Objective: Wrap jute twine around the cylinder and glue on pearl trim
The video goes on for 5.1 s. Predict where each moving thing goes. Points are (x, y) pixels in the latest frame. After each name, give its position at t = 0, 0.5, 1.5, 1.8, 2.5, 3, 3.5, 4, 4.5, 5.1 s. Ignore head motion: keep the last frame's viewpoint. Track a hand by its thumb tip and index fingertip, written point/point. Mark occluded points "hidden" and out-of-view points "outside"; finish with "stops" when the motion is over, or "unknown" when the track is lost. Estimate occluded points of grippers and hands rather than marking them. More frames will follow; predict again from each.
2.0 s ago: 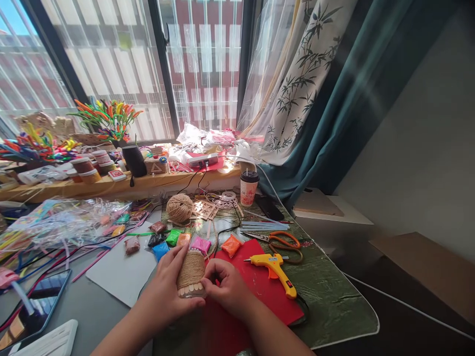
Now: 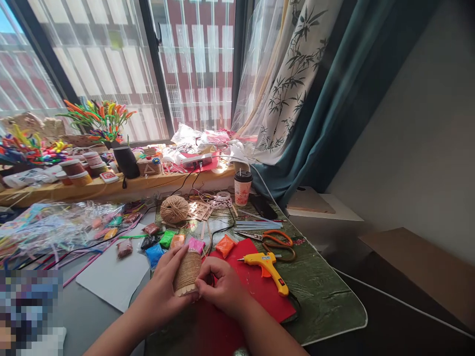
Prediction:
left hand: (192, 287)/(188, 246) (192, 287)/(184, 246) (177, 273)/(183, 250) (179, 279)/(180, 251) (191, 289)/(180, 244) (187, 283)/(178, 249) (187, 286)/(178, 245) (189, 284)/(184, 242) (190, 286)/(175, 246) (186, 287)/(173, 246)
right hand: (198, 283)/(205, 286) (199, 282)/(204, 285) (193, 279)/(202, 279) (193, 280)/(205, 278) (201, 281)/(208, 278) (196, 280)/(207, 279) (196, 276)/(205, 276) (197, 273)/(207, 274) stops

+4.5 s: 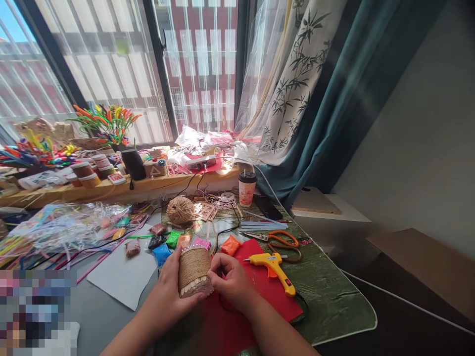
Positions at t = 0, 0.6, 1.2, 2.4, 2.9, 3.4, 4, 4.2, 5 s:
left hand: (197, 284)/(182, 245) (193, 285)/(180, 245) (196, 264)/(192, 240) (192, 282)/(186, 248) (201, 281)/(193, 239) (191, 277)/(182, 245) (202, 280)/(196, 240) (200, 272)/(189, 240) (204, 281)/(199, 247)

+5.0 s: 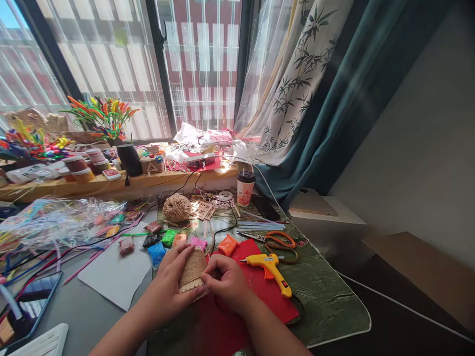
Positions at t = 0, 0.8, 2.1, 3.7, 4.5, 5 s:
left hand: (199, 283)/(195, 248) (188, 282)/(185, 244) (193, 280)/(182, 242) (184, 280)/(175, 247) (195, 279)/(186, 240) (192, 285)/(180, 239)

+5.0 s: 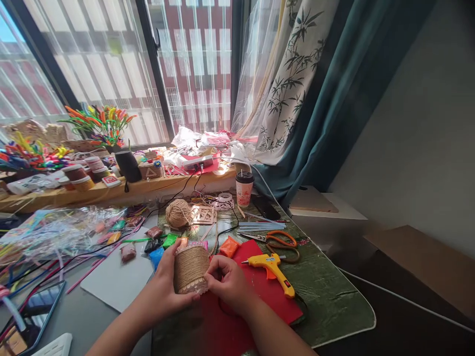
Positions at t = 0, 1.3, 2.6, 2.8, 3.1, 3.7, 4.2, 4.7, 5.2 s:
yellow hot glue gun: (272, 267) (272, 267) (272, 267) (272, 267) (272, 267) (271, 265) (273, 269) (247, 280) (238, 283)
right hand: (204, 278)/(211, 278) (201, 277)/(211, 278) (212, 260)/(215, 252) (212, 255)/(220, 252) (214, 256)/(212, 251) (276, 283)/(274, 270) (273, 286)/(267, 270) (239, 292)/(237, 291) (226, 296)/(228, 293)

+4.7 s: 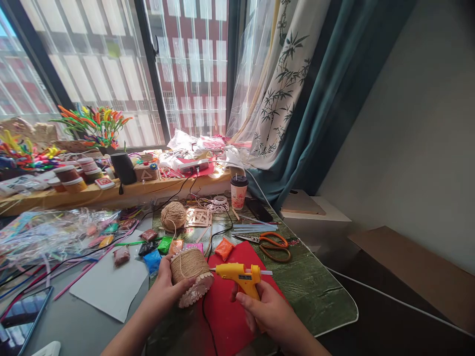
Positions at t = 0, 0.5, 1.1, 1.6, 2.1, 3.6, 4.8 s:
yellow hot glue gun: (242, 279) (233, 282) (236, 280) (240, 278) (243, 279) (262, 269) (262, 269)
left hand: (192, 273)/(177, 257) (192, 274)/(178, 257) (192, 273)/(178, 258) (192, 272)/(178, 257) (191, 273)/(178, 257) (190, 272)/(175, 259) (191, 284)/(172, 256)
right hand: (234, 290)/(232, 291) (222, 294)/(223, 293) (225, 291)/(228, 294) (230, 288)/(231, 292) (234, 289)/(235, 295) (217, 245)/(203, 259) (208, 256)/(199, 260)

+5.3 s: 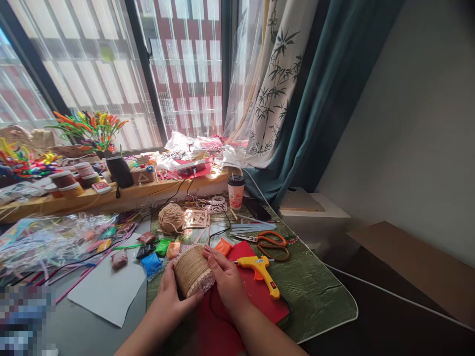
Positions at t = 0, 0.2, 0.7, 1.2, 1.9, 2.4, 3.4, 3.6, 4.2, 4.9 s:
twine-wrapped cylinder with pearl trim: (194, 273) (192, 277) (194, 278) (195, 279) (194, 280) (195, 282) (190, 286) stops
left hand: (196, 288)/(176, 258) (193, 289)/(178, 253) (193, 293)/(180, 247) (193, 290)/(179, 252) (195, 293)/(176, 262) (198, 284)/(182, 249) (192, 297)/(174, 262) (191, 295)/(171, 257) (194, 285)/(177, 247) (193, 292)/(170, 262)
right hand: (209, 256)/(201, 251) (204, 261)/(196, 257) (205, 258)/(198, 257) (206, 257)/(199, 257) (208, 258)/(201, 257) (207, 258)/(200, 260) (203, 261)/(197, 262) (205, 258)/(199, 261) (203, 264)/(196, 264) (204, 265)/(205, 266)

